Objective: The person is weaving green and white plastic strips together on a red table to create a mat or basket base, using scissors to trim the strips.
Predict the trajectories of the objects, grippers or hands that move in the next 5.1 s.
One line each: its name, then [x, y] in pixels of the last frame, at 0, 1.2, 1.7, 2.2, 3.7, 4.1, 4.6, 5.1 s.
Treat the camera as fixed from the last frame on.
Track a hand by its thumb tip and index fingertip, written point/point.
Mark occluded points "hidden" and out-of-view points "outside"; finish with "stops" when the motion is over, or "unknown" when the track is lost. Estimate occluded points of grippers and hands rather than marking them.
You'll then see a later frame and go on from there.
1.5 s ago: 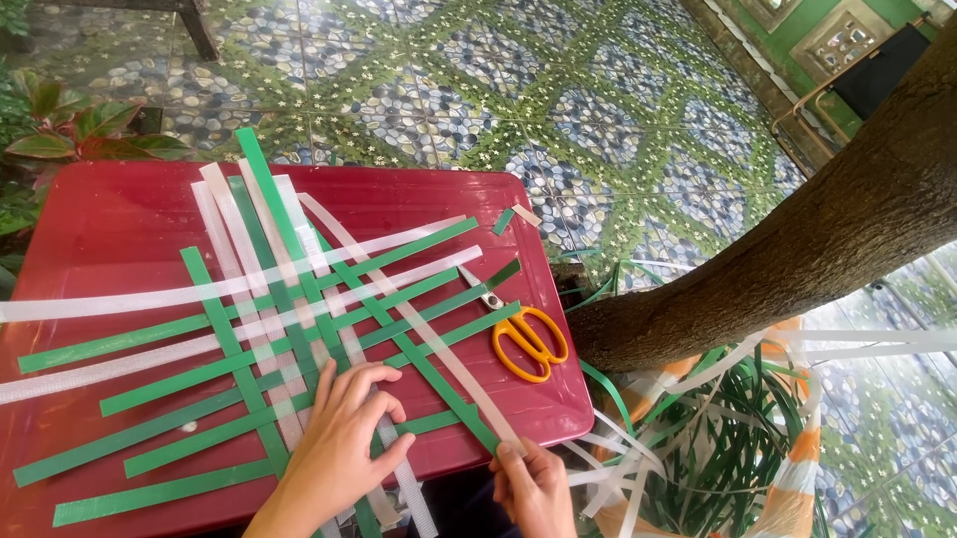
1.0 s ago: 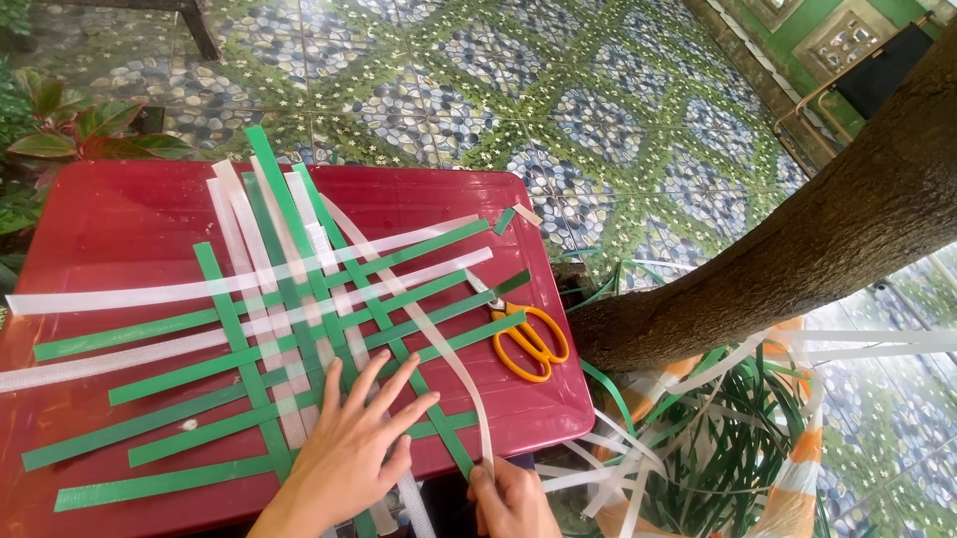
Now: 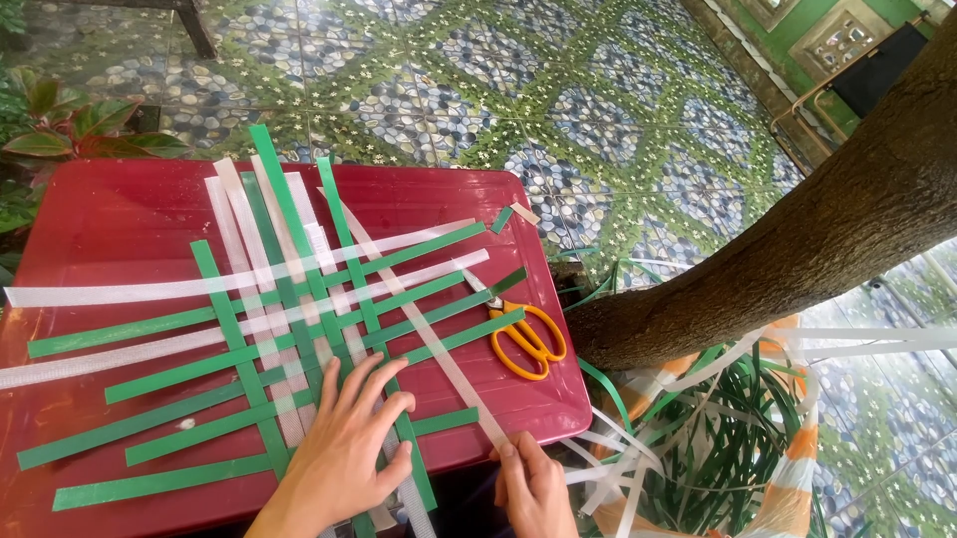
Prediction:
green plastic strip: [375, 332] [375, 332] [375, 332] [375, 332] [378, 333] [380, 328] [399, 323] [399, 324]
left hand: [407, 445]/[409, 418] [370, 429]/[406, 413] [380, 467]/[419, 422] [384, 448]/[418, 420] [403, 442]/[411, 413] stops
right hand: [506, 444]/[492, 464] [507, 443]/[492, 466] [507, 444]/[492, 466] [505, 445]/[490, 467] [427, 487]/[435, 509] [464, 468]/[467, 486] [509, 432]/[507, 447] [496, 443]/[499, 464]

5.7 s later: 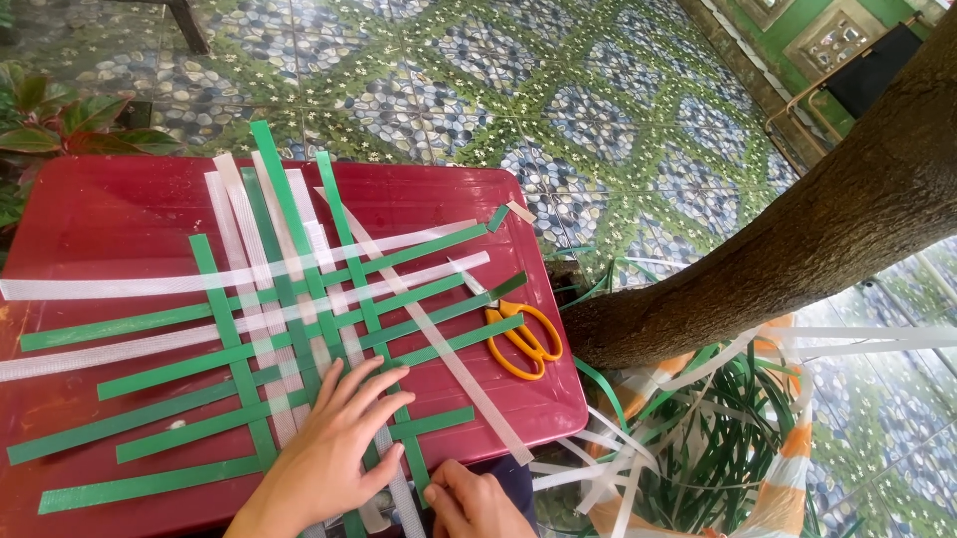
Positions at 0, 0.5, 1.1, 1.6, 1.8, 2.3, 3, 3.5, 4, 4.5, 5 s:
translucent white plastic strip: [423, 324] [423, 321] [413, 330] [401, 338] [401, 339] [400, 345] [393, 353] [400, 351] [408, 340] [398, 343] [392, 347]
left hand: [404, 446]/[416, 401] [414, 454]/[412, 412] [413, 453]/[408, 411] [414, 451]/[408, 388] [414, 450]/[408, 387] [414, 452]/[405, 377] [408, 475]/[385, 351] [422, 484]/[395, 356] [429, 465]/[407, 384] [429, 462]/[396, 413] [428, 473]/[396, 349]
right hand: [424, 484]/[435, 504] [510, 430]/[521, 414] [452, 473]/[450, 438] [438, 479]/[428, 432] [441, 480]/[429, 431] [423, 311]/[419, 307] [375, 343]/[406, 318] [392, 348]/[393, 309] [407, 346]/[396, 318] [393, 351]/[382, 325] [388, 363]/[377, 333]

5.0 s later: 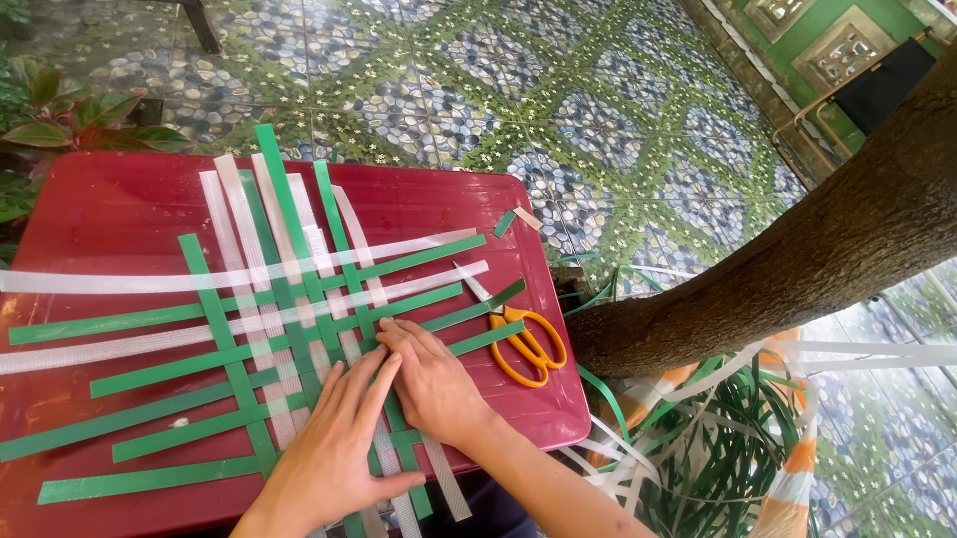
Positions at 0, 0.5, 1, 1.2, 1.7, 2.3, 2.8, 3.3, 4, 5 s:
green plastic strip: [254, 465] [254, 465] [276, 464] [299, 455] [296, 455] [296, 455] [295, 434] [290, 423] [298, 436] [298, 436]
left hand: [429, 478]/[401, 352] [400, 449]/[360, 345] [393, 460]/[360, 345] [390, 461]/[359, 348] [366, 460]/[339, 356] [255, 486]/[244, 391] [248, 466]/[231, 388] [243, 459]/[233, 378] [237, 370]/[240, 331] [308, 290]/[267, 263]
right hand: [393, 366]/[382, 336] [439, 403]/[429, 373] [455, 408]/[452, 394] [469, 391]/[461, 373] [415, 421]/[395, 360] [434, 407]/[407, 347] [428, 397]/[402, 337] [428, 388]/[396, 339] [427, 362]/[391, 322] [362, 287]/[360, 244]

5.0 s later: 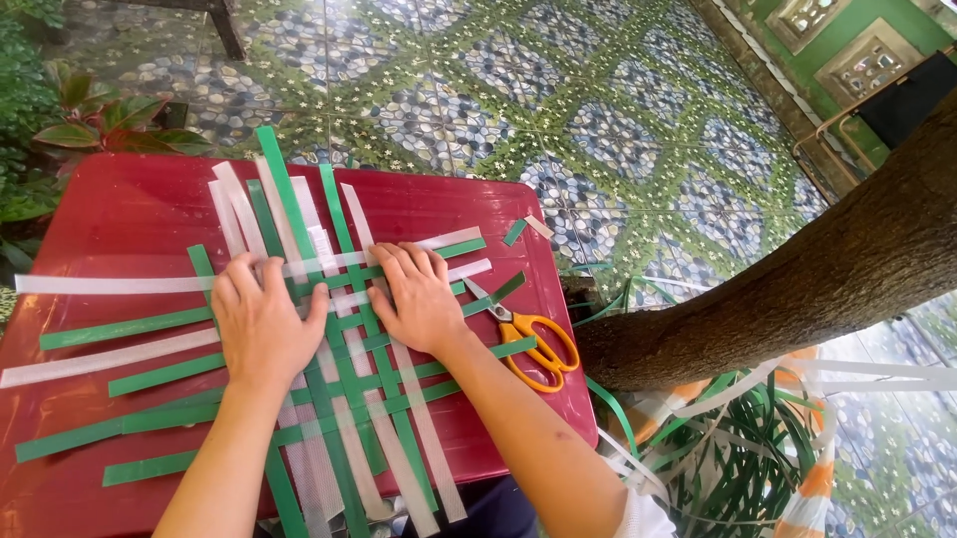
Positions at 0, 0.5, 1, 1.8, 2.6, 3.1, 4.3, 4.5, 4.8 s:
green plastic strip: [302, 432] [302, 432] [302, 432] [302, 432] [298, 464] [304, 457] stops
left hand: [318, 293]/[279, 266] [340, 296]/[276, 274] [345, 303]/[282, 279] [347, 310]/[291, 285] stops
right hand: [371, 292]/[370, 249] [384, 285]/[379, 262] [435, 392]/[428, 372] [416, 378]/[421, 367] [424, 447]/[427, 431] [426, 418]/[422, 400] [402, 377]/[409, 351] [403, 374]/[410, 348] [430, 392]/[437, 383]

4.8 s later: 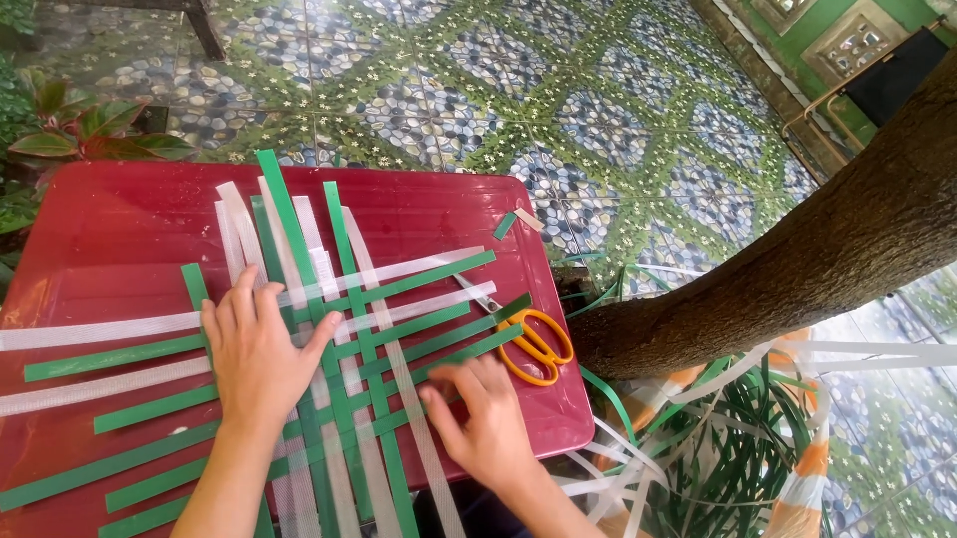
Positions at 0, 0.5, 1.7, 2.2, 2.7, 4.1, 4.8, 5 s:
translucent white plastic strip: [401, 371] [402, 371] [448, 354] [456, 327] [447, 311] [443, 297] [440, 342] [440, 348]
left hand: [338, 315]/[278, 288] [394, 372]/[393, 325] [399, 384]/[431, 342] [391, 376]/[427, 360] [394, 379]/[429, 358] [393, 379]/[428, 360] [398, 381]/[424, 338] [403, 389]/[416, 334]
right hand: [423, 392]/[430, 382] [409, 468]/[424, 409] [496, 402]/[470, 376] [538, 364]/[510, 350] [547, 332]/[519, 331] [541, 325]/[513, 323] [499, 380]/[476, 369] [496, 382]/[473, 371]

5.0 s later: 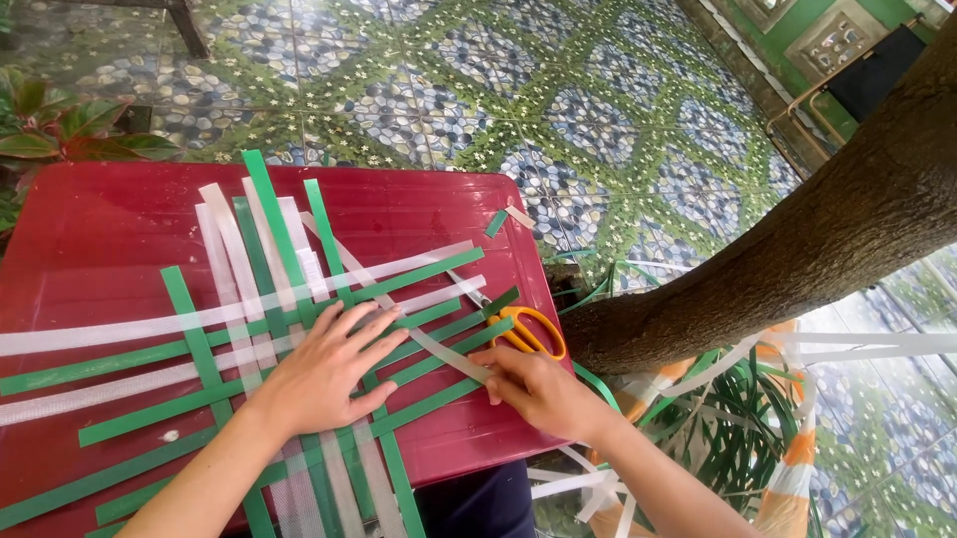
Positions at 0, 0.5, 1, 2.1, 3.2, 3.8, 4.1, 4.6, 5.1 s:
translucent white plastic strip: [434, 347] [426, 345] [433, 341] [426, 315] [412, 337] [410, 337] [385, 346] [385, 359] [384, 363]
left hand: [397, 388]/[409, 333] [385, 383]/[392, 362] [418, 388]/[401, 365] [407, 382]/[402, 377] [393, 400]/[399, 379] [403, 416]/[403, 381] [409, 407]/[373, 325] [382, 385]/[358, 321] [350, 464]/[328, 363]
right hand: [490, 380]/[466, 369] [500, 421]/[484, 379] [506, 407]/[485, 378] [539, 335]/[502, 325] [491, 415]/[475, 405] [495, 417]/[475, 413] [452, 439]/[438, 430] [438, 448]/[432, 436] [423, 420]/[419, 401]

